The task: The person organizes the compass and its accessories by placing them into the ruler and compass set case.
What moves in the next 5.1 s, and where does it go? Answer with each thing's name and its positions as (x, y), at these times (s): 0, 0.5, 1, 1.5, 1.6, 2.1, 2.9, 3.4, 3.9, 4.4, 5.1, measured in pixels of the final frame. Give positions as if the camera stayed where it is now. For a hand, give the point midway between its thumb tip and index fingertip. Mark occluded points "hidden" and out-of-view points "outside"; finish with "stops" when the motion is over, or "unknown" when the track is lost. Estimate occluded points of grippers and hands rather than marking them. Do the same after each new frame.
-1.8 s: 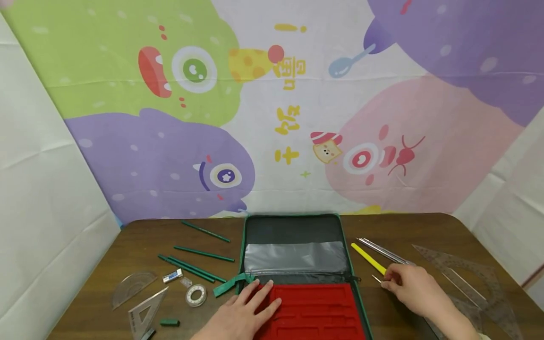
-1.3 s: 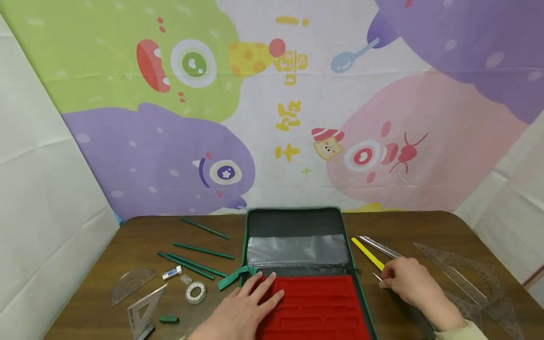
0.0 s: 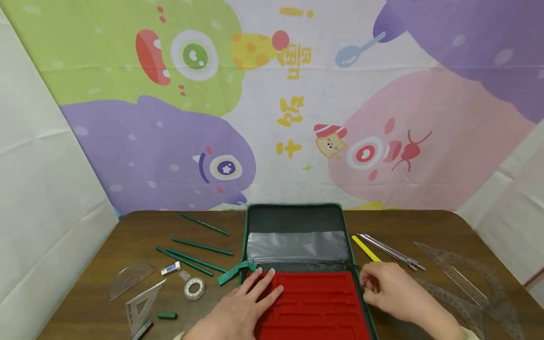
small metal compass attachment: (366, 289) (354, 299) (342, 310) (339, 316) stops
yellow utility knife: (368, 250) (368, 250) (368, 250) (368, 250) (368, 250) (368, 250) (366, 251) (364, 248) (332, 278) (319, 281) (318, 280)
right hand: (357, 284) (337, 302) (335, 310) (337, 308) (336, 308) (356, 278) (366, 257) (365, 250) (337, 274) (326, 275) (336, 275)

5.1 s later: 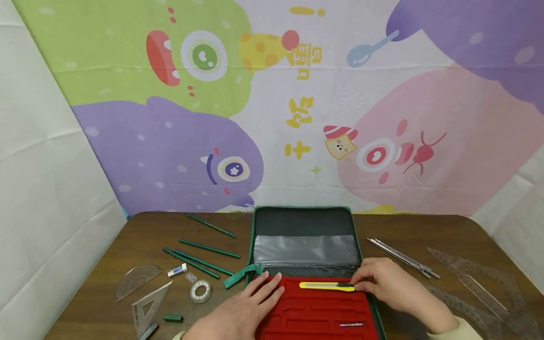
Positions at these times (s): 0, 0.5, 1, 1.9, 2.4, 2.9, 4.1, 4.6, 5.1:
silver divider compass: (400, 259) (400, 259) (400, 259) (400, 259) (393, 254) (392, 255) (320, 297) stops
right hand: (345, 281) (342, 282) (341, 282) (397, 250) (401, 260) (403, 258) (336, 285) (335, 292) (337, 293)

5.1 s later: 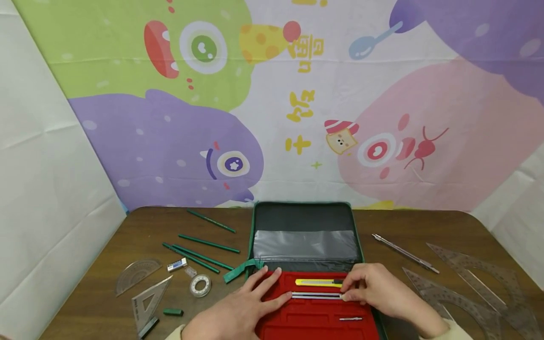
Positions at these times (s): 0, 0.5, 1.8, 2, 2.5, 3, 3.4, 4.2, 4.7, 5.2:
silver drawing compass: (405, 253) (405, 253) (402, 250) (404, 248) (363, 261) (320, 304) (318, 307) (322, 307) stops
right hand: (336, 288) (342, 292) (408, 257) (408, 255) (372, 266) (334, 298) (329, 304) (337, 300) (355, 287) (351, 294)

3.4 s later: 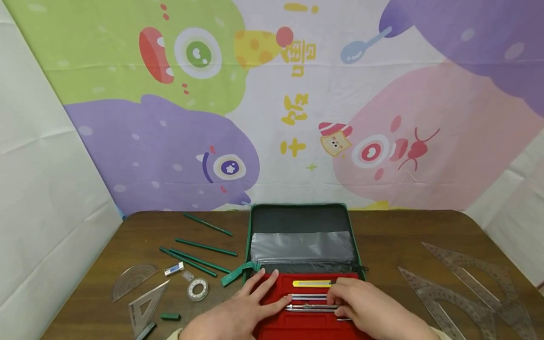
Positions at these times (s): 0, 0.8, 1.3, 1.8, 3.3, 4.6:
clear tape roll: (197, 289) (197, 289) (197, 289) (197, 289) (198, 289) (265, 287)
right hand: (326, 305) (334, 301) (352, 287) (348, 294) stops

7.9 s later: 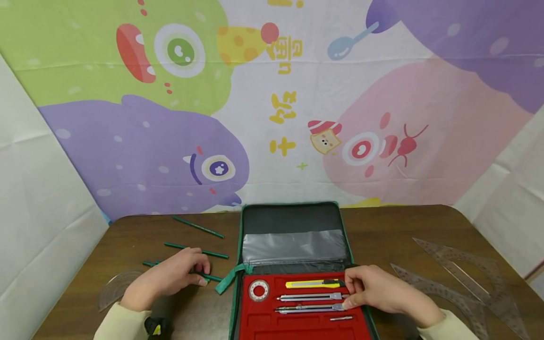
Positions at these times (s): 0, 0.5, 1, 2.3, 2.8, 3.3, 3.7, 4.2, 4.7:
green pencil: (202, 274) (204, 273) (252, 262) (309, 320) (308, 321) (309, 332) stops
left hand: (208, 273) (209, 268) (254, 261) (282, 319) (281, 324) (280, 329) (280, 325) (222, 264) (195, 262)

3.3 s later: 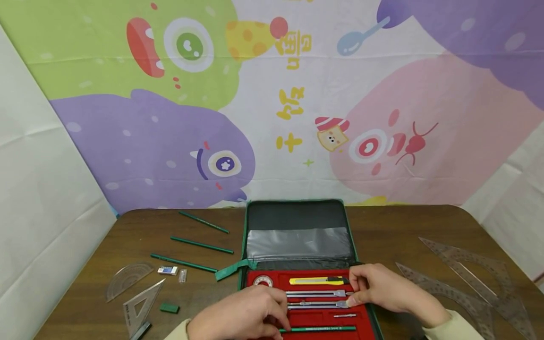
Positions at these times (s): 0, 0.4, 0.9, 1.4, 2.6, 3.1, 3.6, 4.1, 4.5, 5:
green pencil: (184, 263) (184, 263) (184, 263) (184, 263) (203, 269) (203, 259) (232, 252) (280, 298) (299, 304) (308, 317)
left hand: (284, 325) (284, 321) (227, 260) (200, 257) (201, 264) (201, 256) (237, 242) (283, 286) (293, 303) (295, 320)

